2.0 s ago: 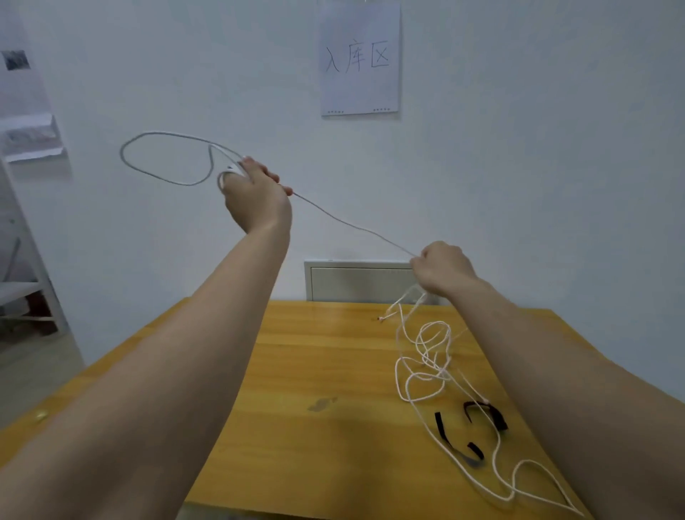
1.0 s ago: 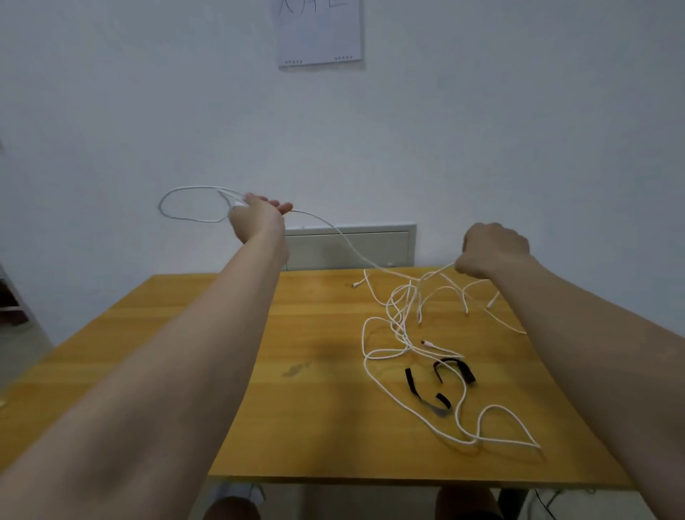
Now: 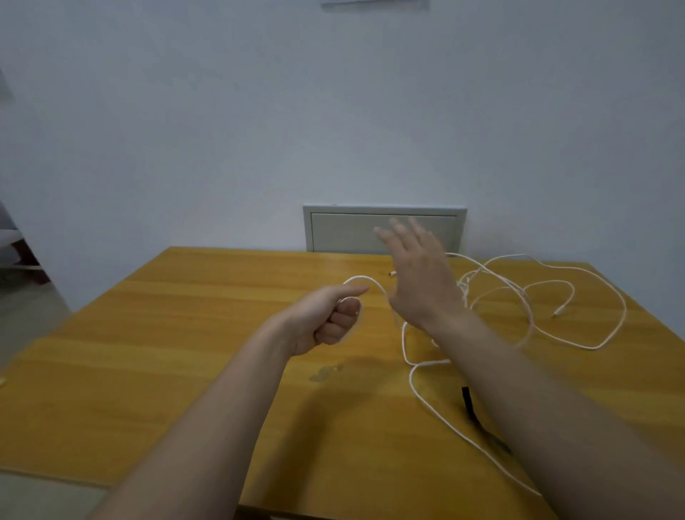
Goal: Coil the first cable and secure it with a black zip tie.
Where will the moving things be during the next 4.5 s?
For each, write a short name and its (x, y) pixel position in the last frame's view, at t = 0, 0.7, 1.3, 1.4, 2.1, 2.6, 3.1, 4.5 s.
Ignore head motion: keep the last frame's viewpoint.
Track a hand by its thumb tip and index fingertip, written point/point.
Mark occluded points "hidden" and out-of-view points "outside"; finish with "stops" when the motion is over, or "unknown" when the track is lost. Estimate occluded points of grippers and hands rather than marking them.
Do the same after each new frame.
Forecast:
left hand: (365, 287)/(339, 305) (336, 290)/(321, 317) (301, 284)/(324, 274) (303, 286)/(323, 277) (336, 295)/(350, 334) (349, 319)/(322, 342) (288, 283)/(300, 287) (334, 302)/(323, 337)
right hand: (399, 279)/(380, 235) (362, 275)/(365, 288) (328, 326)/(337, 344) (326, 330)/(339, 349) (331, 320)/(341, 322) (340, 309)/(349, 315) (331, 325)/(329, 331) (336, 310)/(353, 312)

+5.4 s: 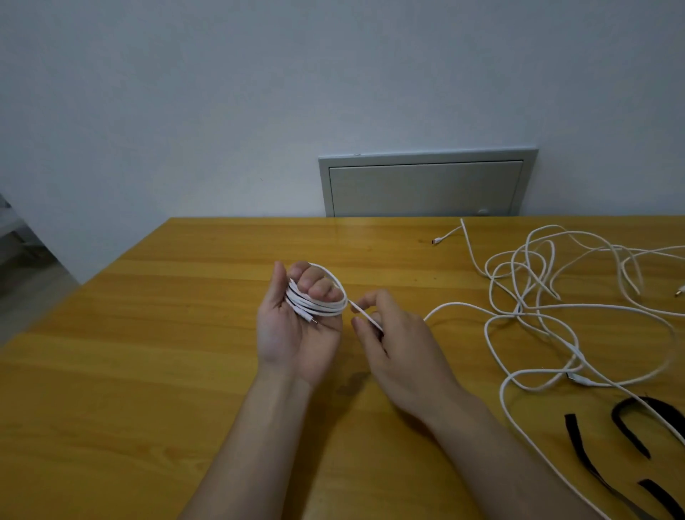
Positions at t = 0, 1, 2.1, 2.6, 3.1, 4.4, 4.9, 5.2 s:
white cable (second): (530, 281) (530, 281) (530, 281) (530, 281) (530, 281) (530, 281) (654, 361) outside
left hand: (290, 259)/(304, 276) (354, 282)/(364, 324) (336, 273)/(312, 316) (310, 262)/(320, 284) (299, 263)/(307, 250) (395, 300)/(334, 323) (419, 120)/(364, 195) outside/(360, 47)
right hand: (356, 316)/(352, 311) (357, 315)/(369, 329) (373, 303)/(381, 305) (368, 301)/(368, 324) (360, 308)/(361, 329) (391, 324)/(390, 305) (513, 204)/(505, 212) (567, 157)/(568, 180)

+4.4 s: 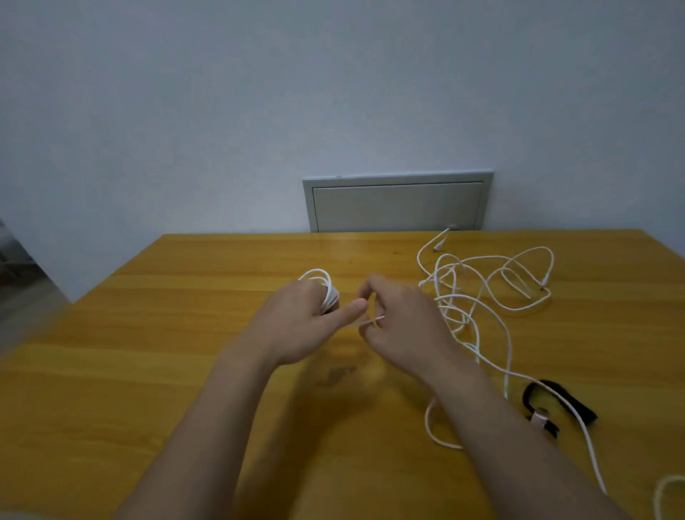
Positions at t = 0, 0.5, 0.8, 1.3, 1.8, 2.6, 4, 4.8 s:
white cable (second): (466, 287) (506, 319) (549, 337) hidden hidden hidden hidden hidden
left hand: (363, 300)/(313, 321) (364, 166)/(325, 219) (325, 60)/(313, 136) (100, 16)/outside (248, 118)/(279, 122) (392, 174)/(418, 221) (321, 133)/(345, 157) (324, 74)/(376, 97)
right hand: (362, 322)/(360, 306) (450, 222)/(444, 229) (482, 188)/(485, 204) (519, 239)/(527, 256) (489, 189)/(512, 246) (434, 230)/(428, 235) (456, 257)/(422, 231) (499, 87)/(493, 107)

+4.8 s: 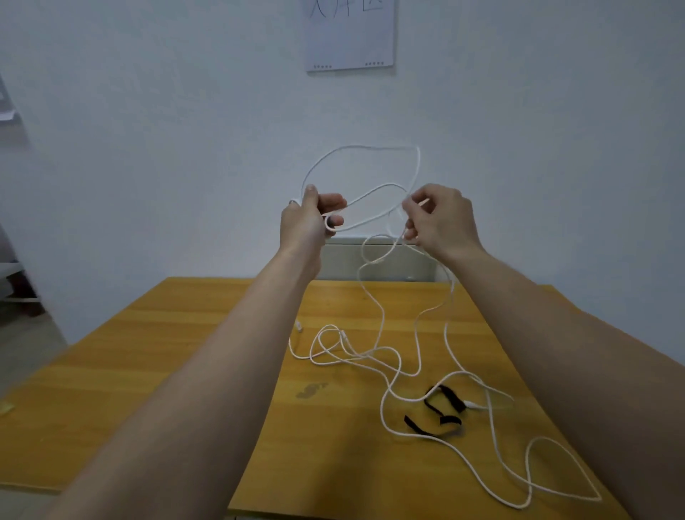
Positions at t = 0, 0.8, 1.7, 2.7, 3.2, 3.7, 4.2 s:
left hand: (310, 190)/(340, 204) (310, 205)/(318, 222) (378, 227)/(382, 226) (309, 129)/(330, 128) (401, 195)/(391, 212) (401, 236)/(399, 252) (409, 273)/(403, 276)
right hand: (409, 203)/(407, 213) (434, 165)/(430, 170) (401, 183)/(390, 184) (437, 277)/(444, 300) (442, 156)/(431, 175) (461, 162)/(447, 182) (477, 169)/(464, 182)

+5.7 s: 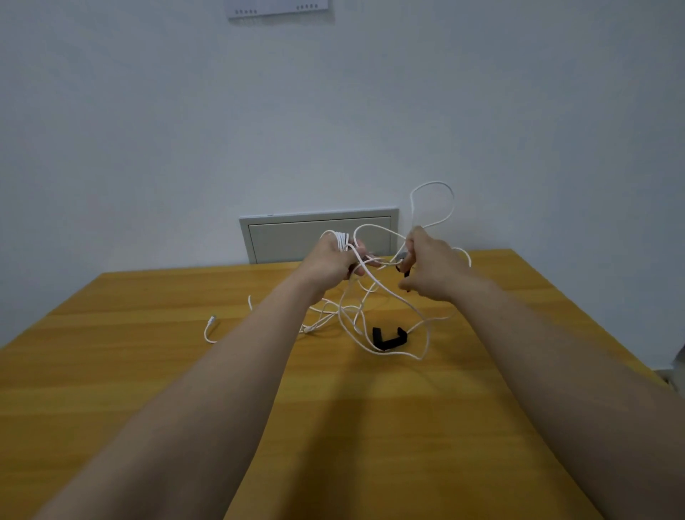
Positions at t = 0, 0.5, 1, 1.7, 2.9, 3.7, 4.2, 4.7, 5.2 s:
left hand: (360, 251)/(363, 261) (342, 263)/(344, 271) (319, 225)/(324, 227) (317, 160)/(327, 158) (351, 224)/(328, 238) (244, 337)/(272, 342) (227, 338)/(256, 330) (255, 347)/(279, 356) (279, 377)/(261, 414)
right hand: (401, 286)/(408, 255) (415, 271)/(413, 249) (418, 231)/(416, 232) (453, 135)/(429, 151) (366, 216)/(364, 256) (277, 341)/(274, 360) (268, 381)/(276, 386) (274, 387)/(280, 392) (275, 378)/(291, 372)

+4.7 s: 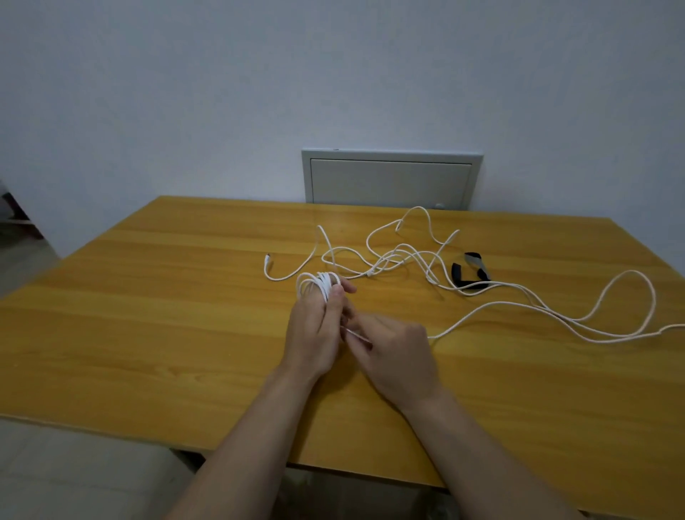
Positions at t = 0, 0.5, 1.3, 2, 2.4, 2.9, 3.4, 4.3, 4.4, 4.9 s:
left hand: (333, 280)/(354, 295) (365, 315)/(338, 351) (298, 277)/(328, 261) (353, 302)/(351, 334) (386, 329)/(355, 374) (294, 269)/(337, 261) (353, 297)/(359, 295) (359, 316)/(331, 351) (342, 290)/(326, 327) (303, 257)/(318, 246)
right hand: (349, 326)/(354, 332) (355, 316)/(370, 314) (345, 330)/(351, 346) (357, 325)/(373, 334) (369, 307)/(388, 323) (354, 324)/(362, 334) (354, 341)/(366, 347) (382, 304)/(379, 317) (386, 303)/(377, 310) (357, 327)/(367, 338)

